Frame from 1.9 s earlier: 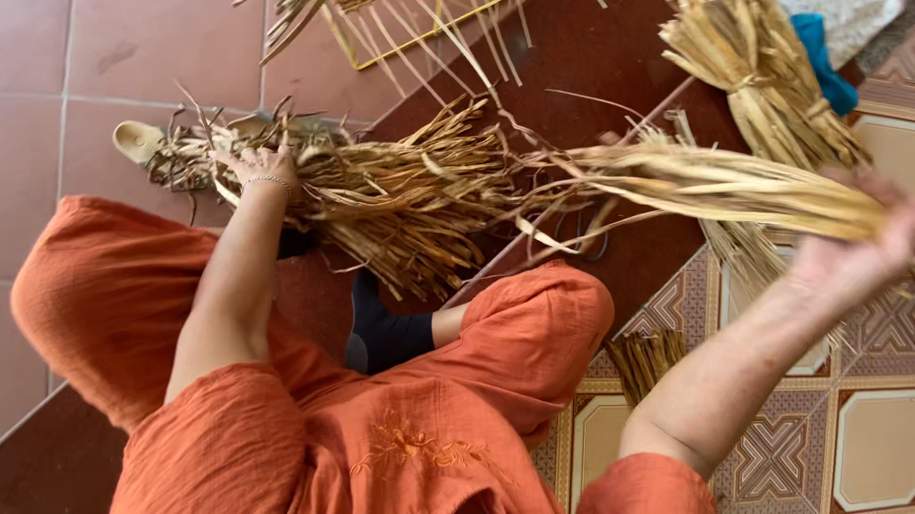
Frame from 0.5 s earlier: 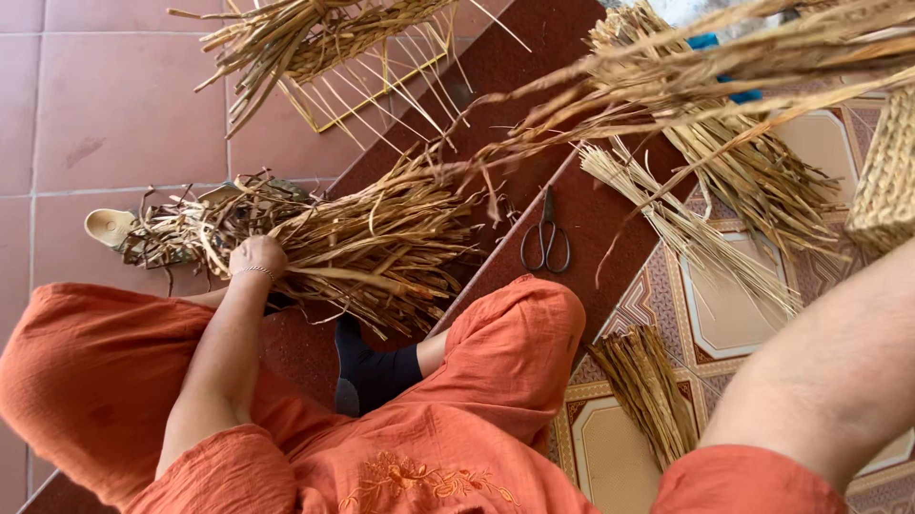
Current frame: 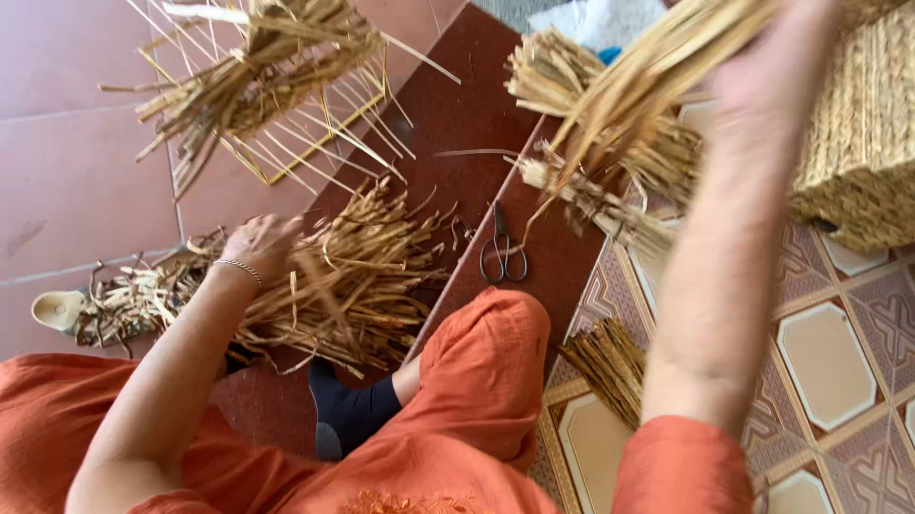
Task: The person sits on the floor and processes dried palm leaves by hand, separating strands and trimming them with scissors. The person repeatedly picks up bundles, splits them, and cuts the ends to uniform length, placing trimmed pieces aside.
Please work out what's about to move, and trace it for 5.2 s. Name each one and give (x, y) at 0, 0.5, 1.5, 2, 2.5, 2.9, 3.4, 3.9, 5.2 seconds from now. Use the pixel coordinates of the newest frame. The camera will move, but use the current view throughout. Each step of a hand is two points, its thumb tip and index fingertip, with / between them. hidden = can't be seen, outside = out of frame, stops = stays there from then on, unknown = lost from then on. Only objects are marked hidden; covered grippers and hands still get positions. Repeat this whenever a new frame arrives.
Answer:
bunch of long dried palm leaves: (665, 64) (358, 126) (318, 183) (333, 190) (329, 182) (340, 187) (344, 191) (347, 194) (365, 199)
left hand: (301, 262)/(295, 231) (315, 166)/(316, 95) (340, 191)/(345, 176) (322, 169)/(343, 151) (345, 194)/(349, 162) (331, 169)/(347, 166) (331, 168)/(340, 155) (324, 155)/(330, 151) (339, 162)/(362, 158)
right hand: outside (336, 159)/(325, 146) (349, 177)/(346, 170) (393, 145)/(374, 142) (330, 167)/(338, 158) (356, 156)/(361, 159) (376, 151)/(372, 148) (380, 144)/(367, 149) (389, 149)/(385, 140)

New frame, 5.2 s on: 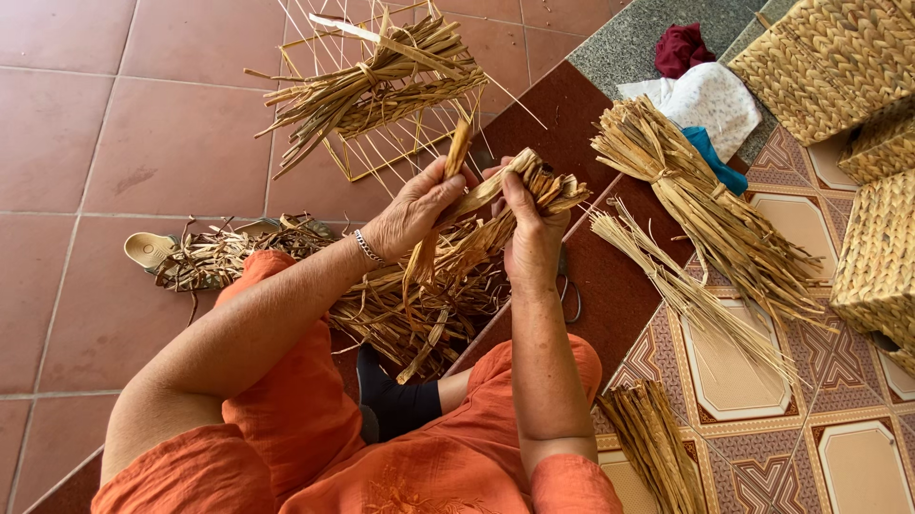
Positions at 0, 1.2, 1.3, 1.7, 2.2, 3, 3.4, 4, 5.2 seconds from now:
bunch of long dried palm leaves: (475, 217) hidden hidden hidden (586, 93) (412, 232) (408, 226) (394, 205) (376, 178)
black metal scissors: (566, 288) (566, 288) (566, 288) (566, 288) (566, 288) (566, 288) (566, 288) (561, 278) (494, 186)
left hand: (461, 180)/(477, 180) (455, 158)/(448, 143) (435, 135)/(430, 125) (401, 122)/(398, 114) (509, 193)/(572, 208) (439, 114)/(439, 129) (484, 126)/(471, 141) (445, 162)/(446, 169) (405, 119)/(408, 140)

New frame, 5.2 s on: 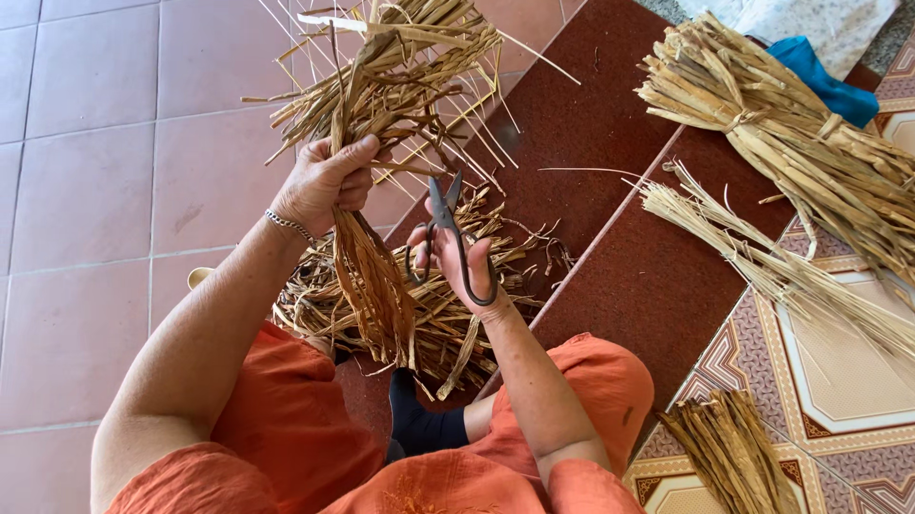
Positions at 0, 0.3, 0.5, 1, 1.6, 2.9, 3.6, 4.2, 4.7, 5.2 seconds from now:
bunch of long dried palm leaves: (350, 214) (351, 219) (353, 221) (348, 228) (351, 245) (355, 260) (360, 262) (369, 265) (360, 264) (371, 275)
black metal scissors: (448, 236) (472, 224) (497, 230) (491, 245) (493, 244) (496, 247) (514, 240) (519, 240) (508, 250) (478, 261)
left hand: (369, 140)/(380, 162) (375, 160)/(369, 177) (380, 162)/(369, 175) (367, 181)/(362, 188) (386, 216)/(374, 220) (396, 221)/(373, 242) (406, 210)/(403, 247) (414, 226)/(416, 236) (402, 210)/(409, 231) (424, 229)/(426, 246)
right hand: (495, 246)/(426, 202) (493, 242)/(449, 200) (499, 233)/(470, 206) (502, 256)/(455, 215) (491, 268)/(461, 217) (512, 263)/(461, 234) (501, 248)/(477, 214) (510, 247)/(481, 224) (511, 255)/(469, 239) (471, 270)/(470, 286)

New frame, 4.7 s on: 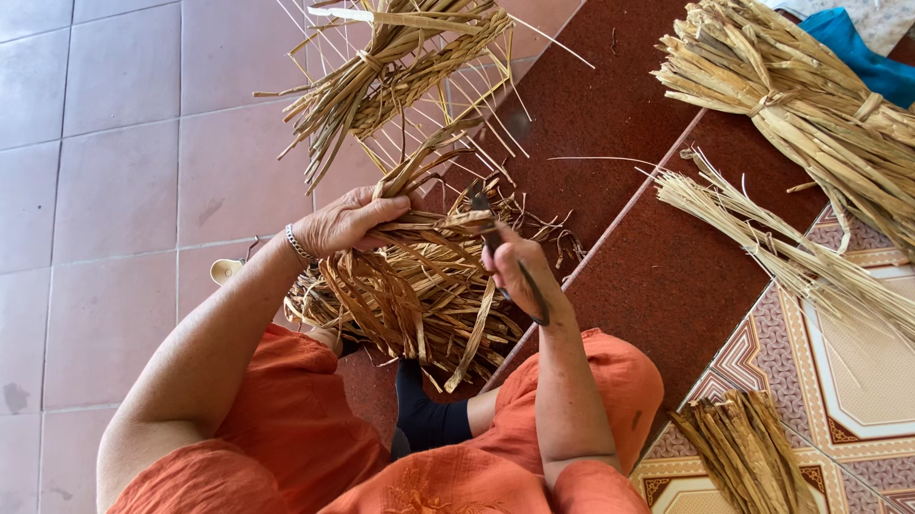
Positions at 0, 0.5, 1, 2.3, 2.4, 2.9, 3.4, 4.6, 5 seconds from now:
bunch of long dried palm leaves: (360, 257) (371, 268) (374, 266) (375, 275) (376, 275) (375, 273) (376, 277) (376, 287) (360, 281)
black metal scissors: (496, 243) (468, 253) (468, 254) (469, 271) (468, 270) (464, 264) (471, 272) (475, 256) (521, 233)
left hand: (402, 203)/(410, 224) (423, 221)/(427, 239) (420, 214)/(435, 219) (429, 229)/(439, 219) (430, 225)/(436, 222) (430, 217)/(440, 217) (434, 227)/(439, 218) (424, 236)/(419, 228) (416, 218)/(419, 219)
right hand: (509, 248)/(470, 231) (469, 263)/(472, 280) (478, 265)/(461, 263) (484, 251)/(446, 267) (482, 249)/(446, 269) (476, 256)/(440, 254) (495, 242)/(445, 264) (448, 270)/(484, 225) (527, 234)/(498, 221)

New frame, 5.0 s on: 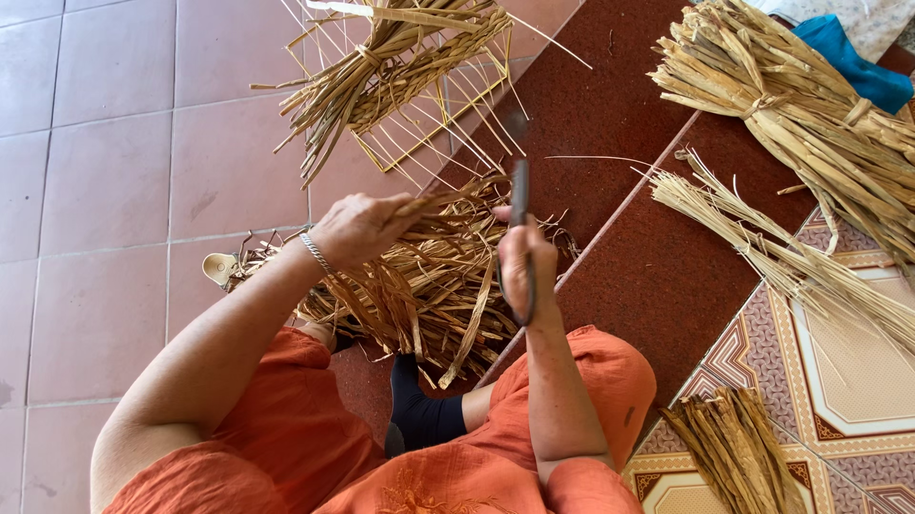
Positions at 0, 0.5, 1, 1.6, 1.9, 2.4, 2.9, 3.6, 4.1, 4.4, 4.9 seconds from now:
bunch of long dried palm leaves: (357, 274) (345, 262) (338, 254) (354, 226) (374, 194) (503, 242) outside outside outside (785, 478) (785, 478)
black metal scissors: (519, 228) (513, 227) (557, 221) (622, 276) (620, 276) (624, 285) stops
left hand: (414, 212)/(417, 213) (387, 214)/(399, 209) (361, 187)/(374, 190) (321, 115)/(322, 157) (313, 116)/(322, 161) (553, 176)/(549, 200) (661, 430)/(781, 363) (563, 333)/(594, 281) (512, 272)/(530, 237) (478, 253)/(485, 223) (432, 249)/(437, 215)
right hand: (524, 230)/(495, 217) (550, 213)/(484, 205) (550, 204)/(538, 213) (623, 277)/(636, 261) (603, 274)/(634, 253) (468, 253)/(492, 203) outside outside outside outside (698, 482)/(784, 448)

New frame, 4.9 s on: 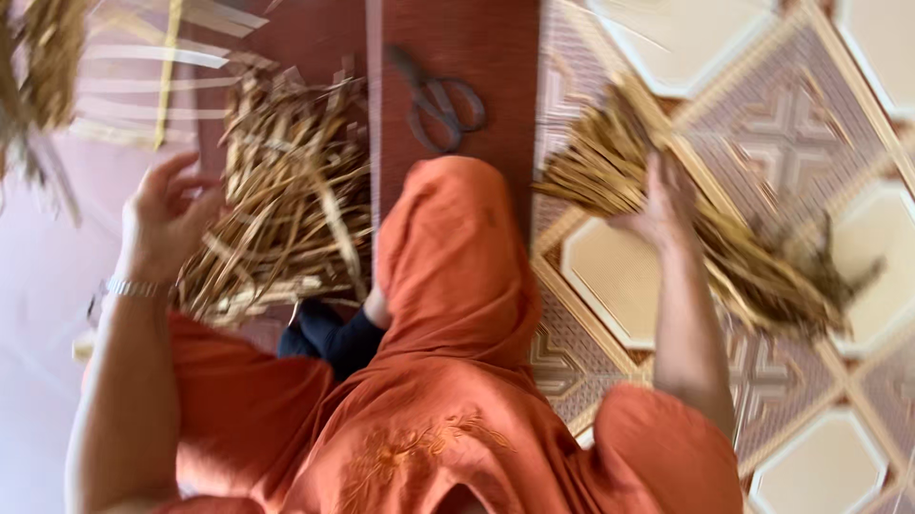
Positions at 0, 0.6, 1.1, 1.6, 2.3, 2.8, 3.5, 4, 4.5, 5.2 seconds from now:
small bunch of dried leaf strands: hidden hidden hidden (339, 201) (327, 163) (313, 252) (273, 272) (242, 275) (232, 268) (232, 255)
left hand: (216, 196)/(194, 157) (208, 227)/(170, 212) (260, 249)/(212, 240) (197, 249)/(189, 249) (66, 225)/(65, 214) (342, 296)/(334, 282) (215, 257)/(217, 242) (166, 269)/(159, 249) (205, 262)/(197, 251) (198, 254)/(197, 236)
right hand: (607, 224)/(653, 148) (619, 171)/(665, 82) (328, 212)/(331, 209) (345, 222)/(349, 221) (321, 118)/(318, 146) (291, 223)/(288, 232) (295, 278)/(291, 286) (293, 283)/(290, 272) (255, 277)/(258, 260) (245, 250)/(238, 244)

